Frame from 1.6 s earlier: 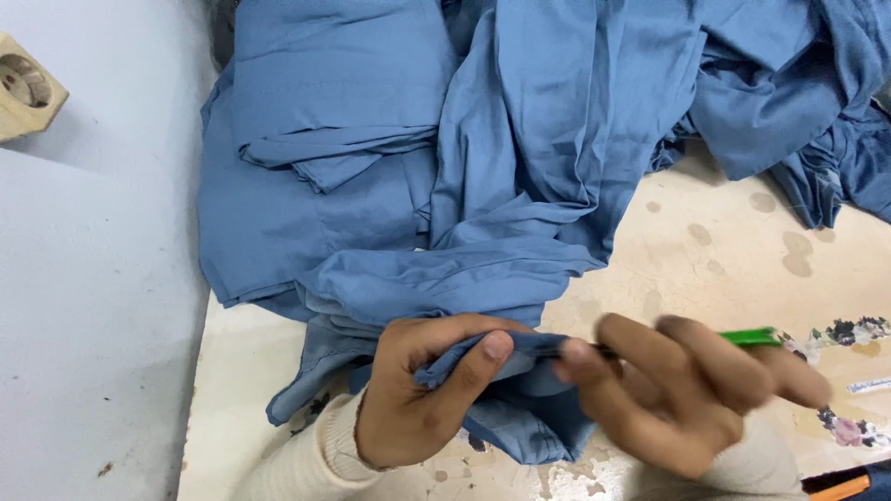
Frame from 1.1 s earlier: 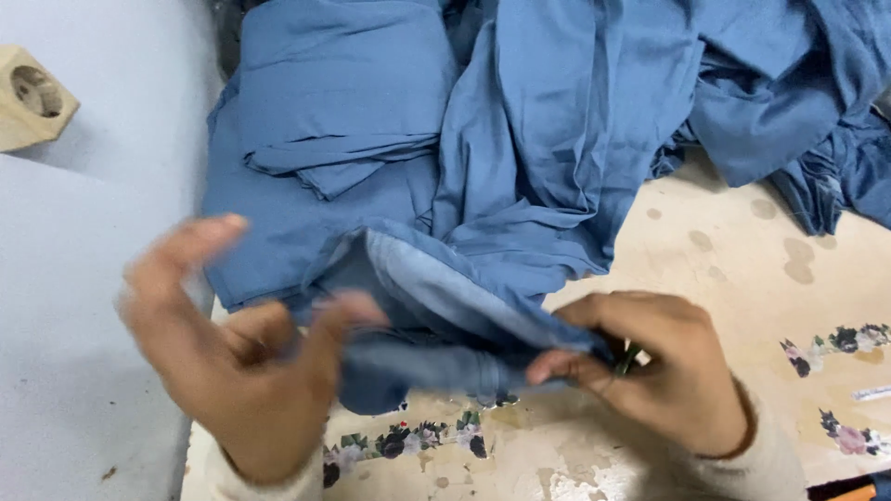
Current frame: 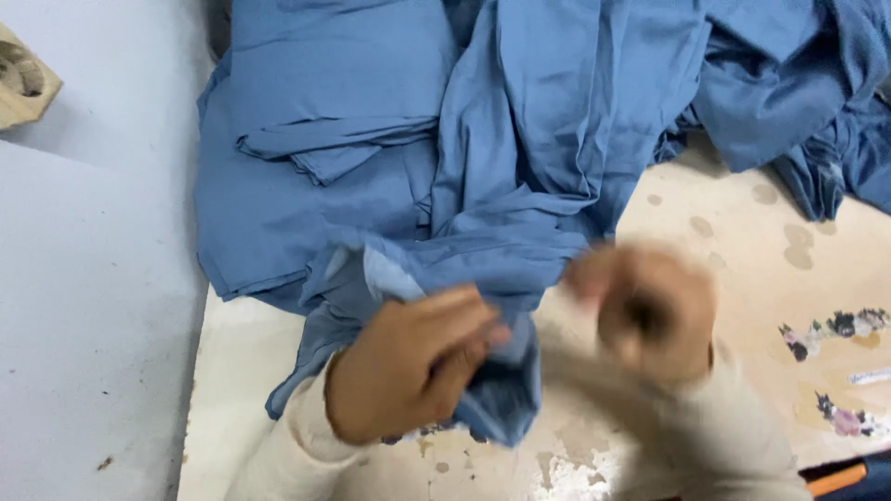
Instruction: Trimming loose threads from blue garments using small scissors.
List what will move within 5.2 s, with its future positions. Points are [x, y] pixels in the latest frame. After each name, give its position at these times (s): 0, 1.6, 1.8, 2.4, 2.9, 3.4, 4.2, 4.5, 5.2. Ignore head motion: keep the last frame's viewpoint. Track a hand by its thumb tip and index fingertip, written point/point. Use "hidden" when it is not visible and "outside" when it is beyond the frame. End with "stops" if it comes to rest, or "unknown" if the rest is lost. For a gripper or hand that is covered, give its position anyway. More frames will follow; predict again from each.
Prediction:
blue trousers with elastic waistband: [494, 250] [490, 242] [510, 245] [488, 243] [483, 237] [486, 239] [491, 235] [484, 230] [487, 237]
green-handled thread snips: [645, 315] hidden [585, 358] [617, 329] [641, 307] [714, 297] [668, 294] [794, 311] [612, 315]
left hand: [494, 344]/[499, 347] [462, 280]/[438, 313] [477, 298]/[471, 307] [495, 314]/[482, 327] [497, 319]/[494, 312] [502, 319]/[508, 304] [488, 304]/[482, 311] [444, 262]/[407, 311] [504, 314]/[501, 310]

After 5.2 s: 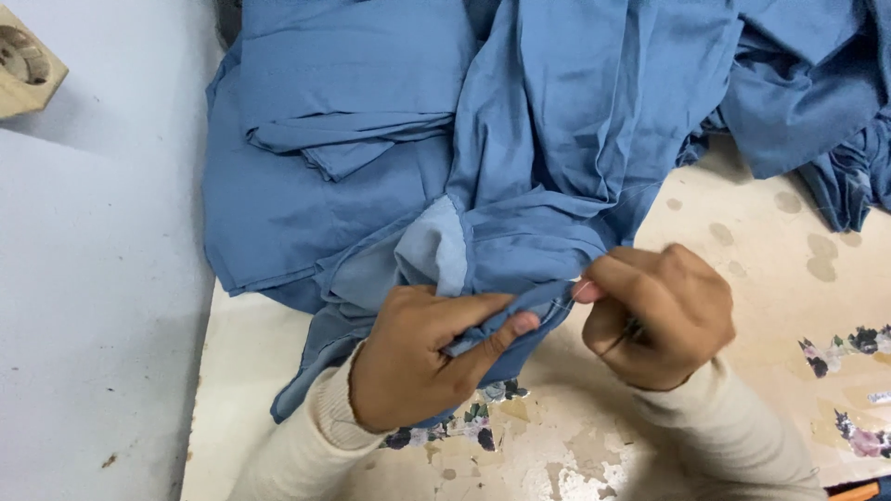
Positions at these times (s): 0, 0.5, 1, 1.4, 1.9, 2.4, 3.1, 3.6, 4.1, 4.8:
blue trousers with elastic waistband: [508, 248] [512, 241] [511, 247] [513, 246] [520, 249] [511, 244] [522, 249] [510, 249] [486, 239] [515, 240]
green-handled thread snips: [635, 331] [604, 280] [600, 295] [635, 333] [612, 371] [736, 301] [735, 333] [630, 354] [728, 379] [663, 307]
left hand: [526, 330]/[520, 322] [480, 298]/[482, 330] [495, 309]/[479, 343] [504, 312]/[500, 332] [550, 341]/[552, 321] [522, 330]/[518, 335] [518, 300]/[483, 347] [522, 319]/[504, 352] [467, 257]/[424, 310] [535, 397]/[493, 316]
right hand: [621, 265]/[590, 281] [591, 299]/[582, 275] [588, 290]/[579, 296] [565, 324]/[566, 291] [586, 293]/[586, 294] [684, 256]/[668, 242] [678, 297]/[661, 286] [564, 341]/[551, 345] [820, 360]/[827, 353] [601, 280]/[600, 273]

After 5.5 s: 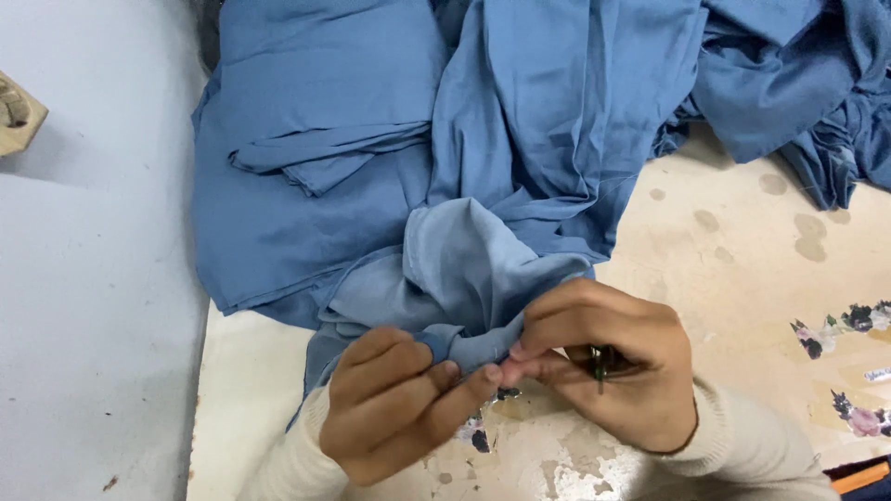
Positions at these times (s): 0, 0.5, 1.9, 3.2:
green-handled thread snips: [600, 362] [720, 239] [611, 371] [608, 402]
left hand: [500, 361]/[491, 375] [479, 370]/[465, 398] [486, 382]/[464, 411] [483, 379]/[430, 398]
right hand: [513, 354]/[521, 356] [654, 181]/[643, 193] [557, 345]/[537, 362] [577, 362]/[560, 369]

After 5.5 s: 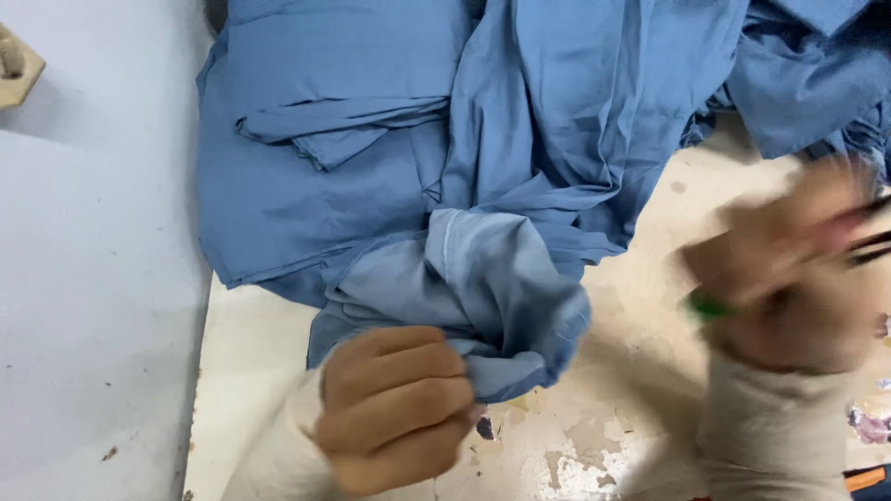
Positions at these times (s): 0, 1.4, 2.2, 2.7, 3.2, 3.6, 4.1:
blue trousers with elastic waistband: [501, 250] [512, 243] [516, 242] [536, 243] [496, 243] [491, 238] [526, 233]
green-handled thread snips: [794, 264] [653, 298] [620, 282] [655, 317] [637, 244] [681, 172] [699, 239]
left hand: [495, 407]/[440, 431] [483, 373]/[458, 390] [407, 274]/[439, 294] [509, 329]/[533, 345] [383, 222]/[312, 225] [352, 225]/[284, 230] [462, 365]/[436, 393]
right hand: [760, 225]/[825, 231] [599, 313]/[604, 298] [583, 291]/[549, 250] [562, 349]/[557, 339] [553, 241]/[577, 206] [630, 167]/[624, 139] [630, 192]/[635, 197]

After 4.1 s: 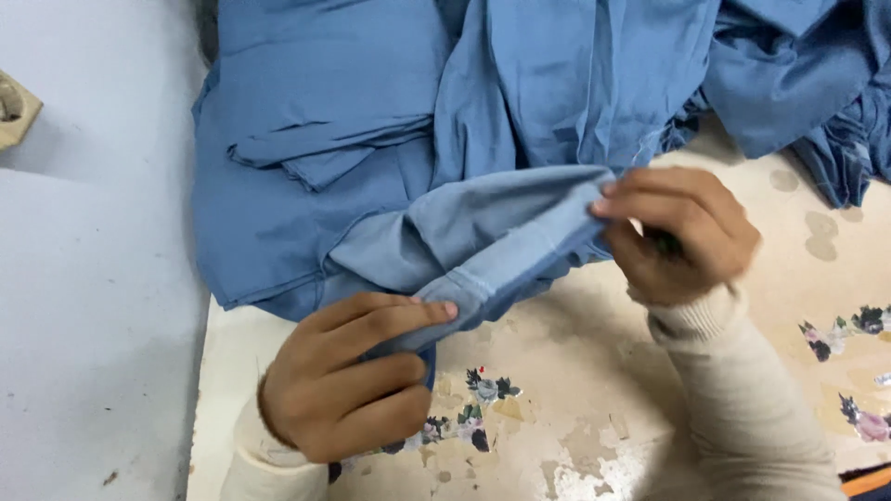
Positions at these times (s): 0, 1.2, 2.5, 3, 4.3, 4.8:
blue trousers with elastic waistband: [494, 244] [469, 297] [394, 408] [398, 437] [418, 443] [443, 439]
green-handled thread snips: [664, 242] [484, 282] [577, 292] [618, 398] [553, 324] [511, 358]
left hand: [431, 373]/[409, 402] [540, 432]/[567, 408] [233, 344]/[284, 334] [287, 365]/[293, 332] [474, 346]/[446, 365] [434, 298]/[414, 359]
right hand: [597, 199]/[601, 204] [462, 310]/[458, 260] [535, 306]/[525, 287] [526, 427]/[518, 348] [528, 307]/[494, 326] [442, 331]/[447, 300]

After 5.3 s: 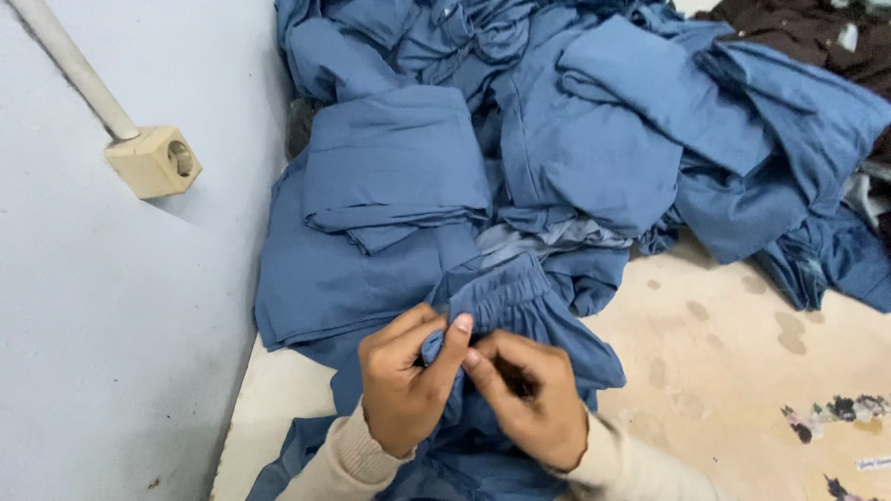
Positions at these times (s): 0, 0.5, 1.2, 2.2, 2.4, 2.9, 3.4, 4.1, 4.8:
blue trousers with elastic waistband: [473, 390] [440, 414] [477, 348] [456, 386] [456, 403] [431, 394] [445, 423] [472, 425] [475, 427]
green-handled thread snips: [517, 379] [620, 373] [552, 310] [680, 298] [591, 410] [514, 360] [506, 392] [564, 379] [588, 355]
left hand: [465, 317]/[443, 363] [371, 344]/[383, 342] [505, 379]/[469, 297] [379, 351]/[373, 287] [433, 417]/[430, 328] [348, 362]/[351, 314] [365, 336]/[393, 334] [436, 400]/[441, 401] [461, 380]/[468, 382]
right hand: [467, 358]/[475, 380] [584, 348]/[560, 310] [502, 273]/[537, 322] [638, 291]/[626, 261] [533, 401]/[521, 376] [478, 372]/[476, 360] [463, 419]/[471, 394] [516, 426]/[516, 345] [527, 349]/[536, 327]

